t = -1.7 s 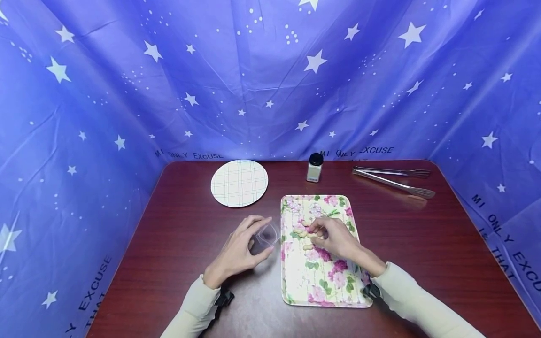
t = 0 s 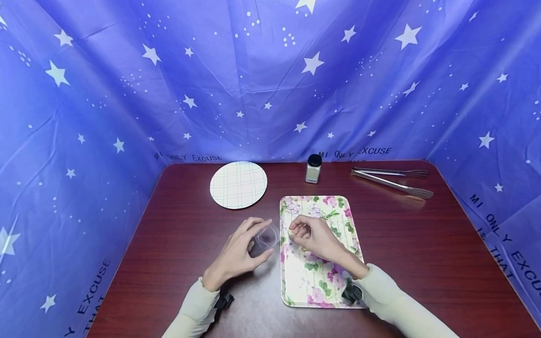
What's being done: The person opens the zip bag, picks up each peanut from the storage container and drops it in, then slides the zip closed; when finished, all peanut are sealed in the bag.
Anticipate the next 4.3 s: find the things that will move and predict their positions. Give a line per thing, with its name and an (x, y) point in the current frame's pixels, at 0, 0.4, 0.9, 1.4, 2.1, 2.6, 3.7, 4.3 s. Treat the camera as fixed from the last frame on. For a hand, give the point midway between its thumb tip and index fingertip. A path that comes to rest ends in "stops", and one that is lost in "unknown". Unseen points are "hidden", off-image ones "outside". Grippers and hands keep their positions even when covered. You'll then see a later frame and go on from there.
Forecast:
peanut in shell: (291, 232) (279, 230) (273, 232) hidden hidden hidden hidden hidden
peanut in shell: (307, 248) (307, 248) (307, 248) (307, 248) (307, 248) (307, 248) (303, 246) (300, 231)
right hand: (295, 236) (283, 234) (277, 235) (282, 232) (312, 236) (313, 247) (308, 250) (304, 235)

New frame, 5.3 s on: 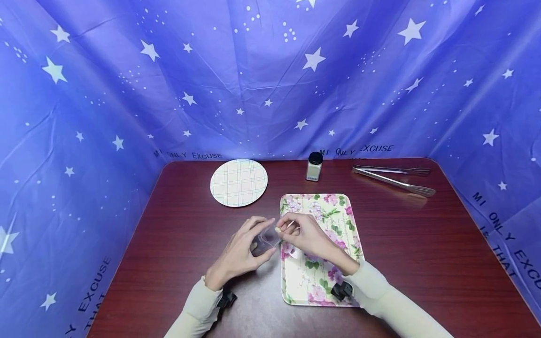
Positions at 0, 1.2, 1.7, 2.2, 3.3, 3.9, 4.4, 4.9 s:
peanut in shell: hidden (305, 222) (305, 222) (302, 223) (296, 227) (284, 228) (278, 230) hidden
right hand: (282, 233) (311, 223) (312, 220) (307, 225) (300, 229) (287, 231) (282, 233) (286, 229)

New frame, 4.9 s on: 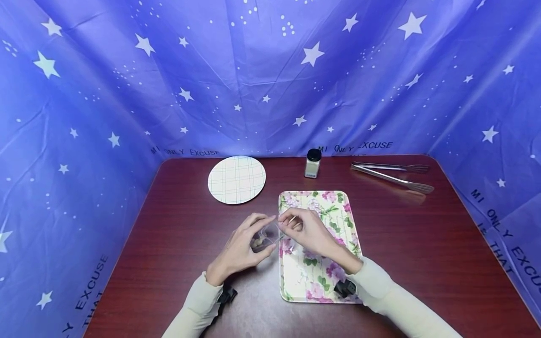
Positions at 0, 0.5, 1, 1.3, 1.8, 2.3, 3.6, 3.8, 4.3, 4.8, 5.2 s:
peanut in shell: (300, 231) (300, 231) (300, 231) (300, 231) (299, 234) (301, 235) (278, 230) (275, 231) hidden hidden hidden
right hand: (284, 226) (305, 215) (306, 225) (305, 233) (302, 238) (304, 234) (280, 234) (278, 235) (279, 234) (296, 222) (300, 219)

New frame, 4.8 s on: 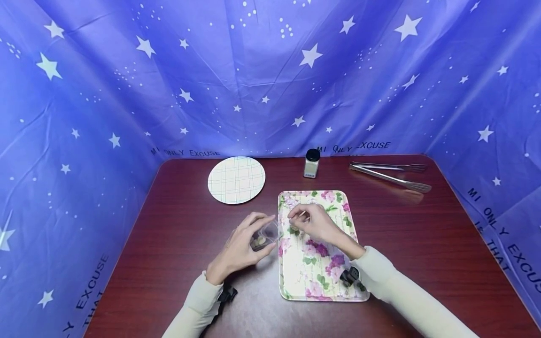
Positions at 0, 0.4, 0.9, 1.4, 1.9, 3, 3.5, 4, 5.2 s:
peanut in shell: hidden (295, 226) (295, 226) (294, 227) (294, 228) (277, 230) hidden hidden hidden
right hand: (295, 221) (299, 218) (296, 224) (296, 228) (296, 229) (279, 233) (281, 230) (286, 226) (281, 230)

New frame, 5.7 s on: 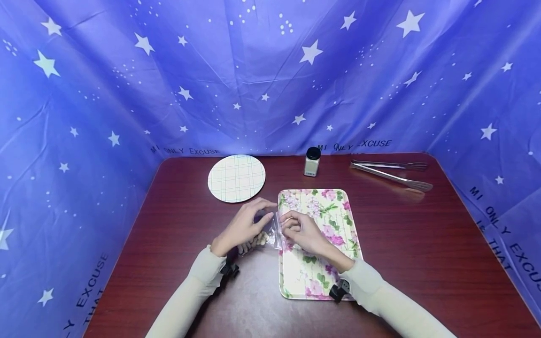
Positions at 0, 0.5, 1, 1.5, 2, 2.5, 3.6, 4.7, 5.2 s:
clear plastic zip bag: (265, 236) (261, 240) (257, 242) (253, 243) (252, 245) (251, 244) stops
left hand: (278, 211) (281, 216) (268, 215) (255, 214) (249, 216) (249, 217) (240, 218) stops
right hand: (285, 228) (288, 225) (273, 218) (256, 216) (252, 218) (253, 219) (269, 222) (271, 215) (275, 211)

